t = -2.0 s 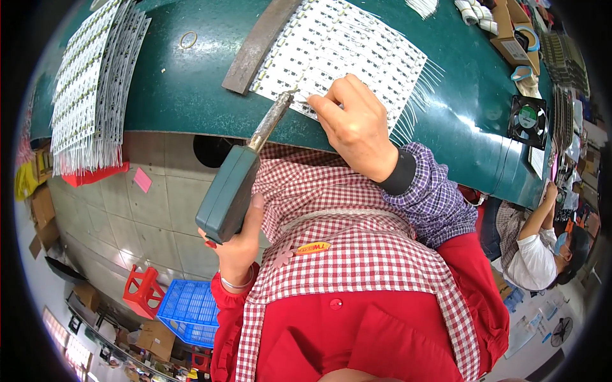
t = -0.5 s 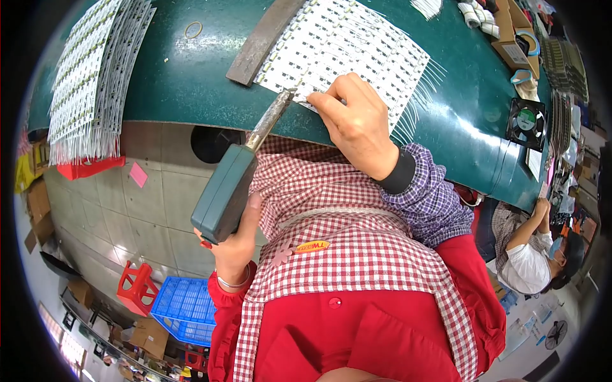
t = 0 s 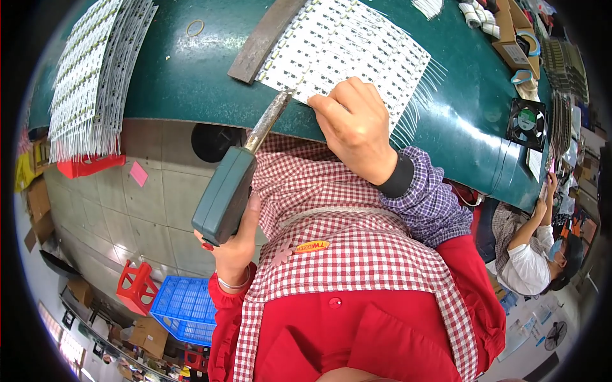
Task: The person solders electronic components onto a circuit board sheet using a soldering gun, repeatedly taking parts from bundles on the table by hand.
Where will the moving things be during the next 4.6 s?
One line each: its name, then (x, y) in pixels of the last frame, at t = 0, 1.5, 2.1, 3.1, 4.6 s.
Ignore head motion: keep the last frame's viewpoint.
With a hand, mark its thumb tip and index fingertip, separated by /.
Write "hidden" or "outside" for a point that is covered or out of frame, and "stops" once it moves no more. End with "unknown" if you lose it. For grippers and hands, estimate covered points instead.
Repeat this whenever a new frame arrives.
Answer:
dark green soldering gun: (232, 177) (229, 176) (217, 169) (222, 167) (231, 155)
left hand: (254, 199)/(238, 183) (246, 197)/(234, 177) (236, 190)/(220, 170) (245, 187)/(232, 174) (252, 178)/(238, 166)
right hand: (321, 113)/(318, 105) (323, 108)/(318, 103) (299, 95)/(292, 90) (299, 94)/(292, 89) (302, 83)/(300, 82)

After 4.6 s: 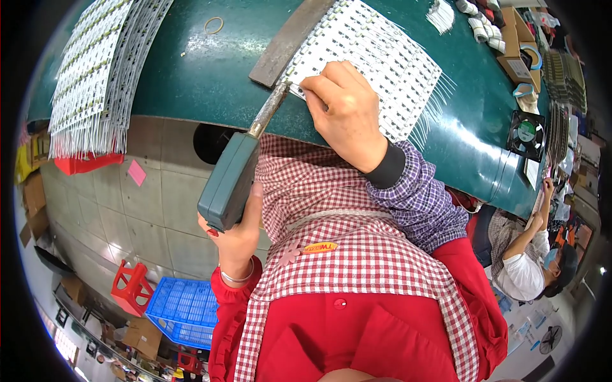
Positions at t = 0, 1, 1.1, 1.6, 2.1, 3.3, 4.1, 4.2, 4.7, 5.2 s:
dark green soldering gun: (236, 164) (206, 148) (206, 148) (208, 143) (208, 134) (243, 57) (248, 66) (242, 68) (240, 75) (248, 76)
small bunch of short white wires: hidden hidden (426, 31) (423, 27) (424, 29) (332, 25) (329, 26) (328, 26) (331, 21) (323, 31)
left hand: (257, 188)/(243, 176) (236, 170)/(221, 147) (235, 169)/(221, 146) (234, 167)/(220, 146) (234, 163)/(220, 137) (270, 94)/(250, 68) (264, 105)/(255, 89) (259, 103)/(248, 86) (257, 109)/(243, 84) (260, 111)/(250, 90)
right hand: (310, 93)/(309, 92) (415, 46)/(417, 40) (425, 39)/(429, 36) (428, 33)/(431, 32) (431, 35)/(431, 33) (352, 35)/(345, 23) (350, 37)/(342, 24) (349, 38)/(342, 25) (349, 38)/(344, 23) (343, 45)/(340, 34)

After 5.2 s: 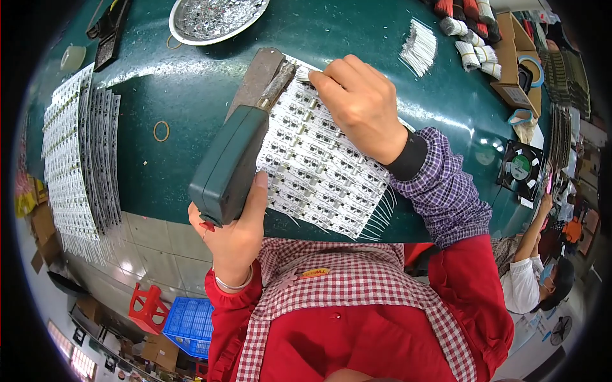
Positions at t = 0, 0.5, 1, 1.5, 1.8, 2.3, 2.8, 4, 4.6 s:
dark green soldering gun: (237, 144) (240, 143) (228, 151) (232, 154) (234, 153) (235, 153) (225, 160) (238, 158) (224, 168)
small bunch of short white wires: (305, 80) (305, 80) (310, 82) (301, 87) (300, 87) (298, 87) (300, 87) (300, 90) (306, 94)
left hand: (254, 177)/(241, 159) (262, 180)/(249, 169) (251, 182)/(233, 168) (247, 183)/(233, 163) (250, 184)/(237, 167) (257, 185)/(246, 175) (250, 188)/(233, 176) (265, 195)/(252, 187) (240, 196)/(227, 178)
right hand: (326, 93)/(322, 84) (327, 90)/(316, 77) (331, 92)/(327, 84) (326, 93)/(315, 83) (323, 98)/(318, 89) (321, 98)/(317, 90) (323, 97)/(319, 89) (323, 105)/(320, 98) (329, 106)/(327, 98)

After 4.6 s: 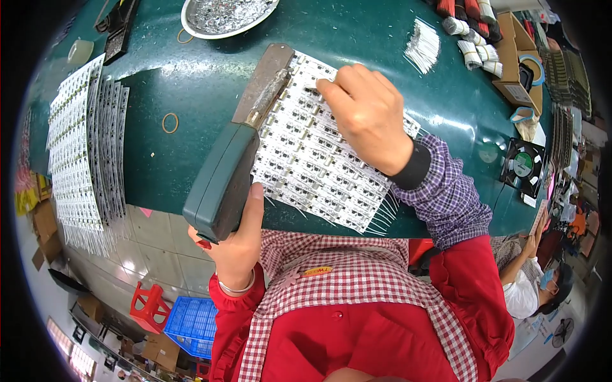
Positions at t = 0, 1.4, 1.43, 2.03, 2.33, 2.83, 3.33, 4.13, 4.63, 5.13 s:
dark green soldering gun: (230, 160) (238, 163) (239, 163) (236, 167) (240, 165) (244, 163) (244, 161) (231, 172) (241, 167) (249, 166)
left hand: (246, 188)/(233, 170) (260, 190)/(245, 181) (261, 189)/(245, 181) (250, 196)/(235, 176) (255, 193)/(244, 177) (258, 194)/(250, 186) (258, 192)/(249, 180) (259, 196)/(241, 184) (254, 195)/(240, 177) (264, 194)/(251, 180)
right hand: (335, 101)/(333, 94) (329, 101)/(324, 95) (330, 101)/(325, 95) (328, 103)/(318, 94) (329, 102)/(316, 94) (328, 105)/(320, 97) (329, 106)/(328, 101) (340, 107)/(335, 99) (329, 101)/(323, 95) (331, 105)/(326, 99)

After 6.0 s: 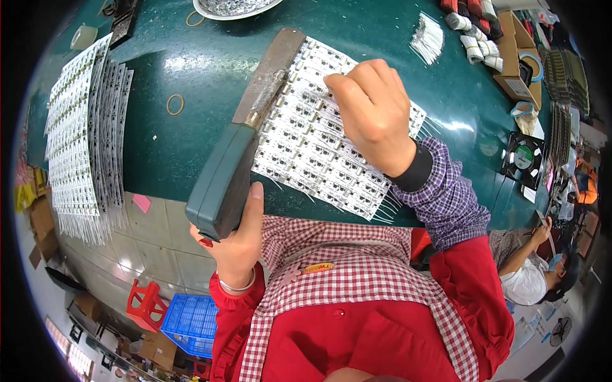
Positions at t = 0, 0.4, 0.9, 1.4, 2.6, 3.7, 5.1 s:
dark green soldering gun: (230, 160) (238, 161) (244, 158) (237, 164) (244, 164) (237, 171) (231, 179)
small bunch of short white wires: (324, 84) (307, 90) (306, 89) (307, 89) (305, 93) (306, 96) (306, 98)
left hand: (256, 187)/(239, 175) (250, 189)/(237, 170) (259, 189)/(250, 177) (259, 190)/(242, 180) (264, 193)/(253, 187) (251, 199)/(236, 178) (256, 202)/(239, 194)
right hand: (339, 95)/(334, 88) (327, 102)/(320, 94) (326, 99)/(322, 93) (328, 100)/(325, 91) (328, 101)/(322, 95) (328, 108)/(321, 101) (327, 108)/(316, 99)

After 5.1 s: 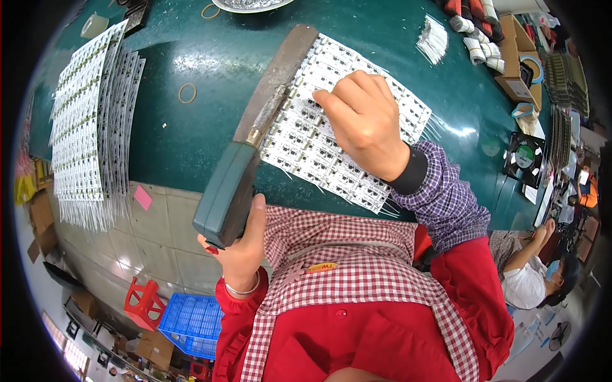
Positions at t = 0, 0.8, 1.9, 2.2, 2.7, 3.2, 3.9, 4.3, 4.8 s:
dark green soldering gun: (235, 175) (246, 171) (181, 234) (214, 194) (241, 178) (241, 176) (236, 180) (237, 183) (244, 181)
small bunch of short white wires: (312, 96) (308, 99) (312, 97) (311, 101) (305, 102) (303, 106) stops
left hand: (260, 198)/(243, 190) (266, 199)/(254, 193) (226, 242)/(185, 214) (238, 215)/(211, 192) (263, 202)/(247, 191) (262, 201)/(248, 190) (258, 203)/(244, 192) (260, 205)/(244, 194) (264, 208)/(253, 200)
right hand: (332, 107)/(322, 97) (329, 108)/(325, 104) (331, 105)/(324, 99) (331, 109)/(324, 104) (327, 112)/(321, 106) stops

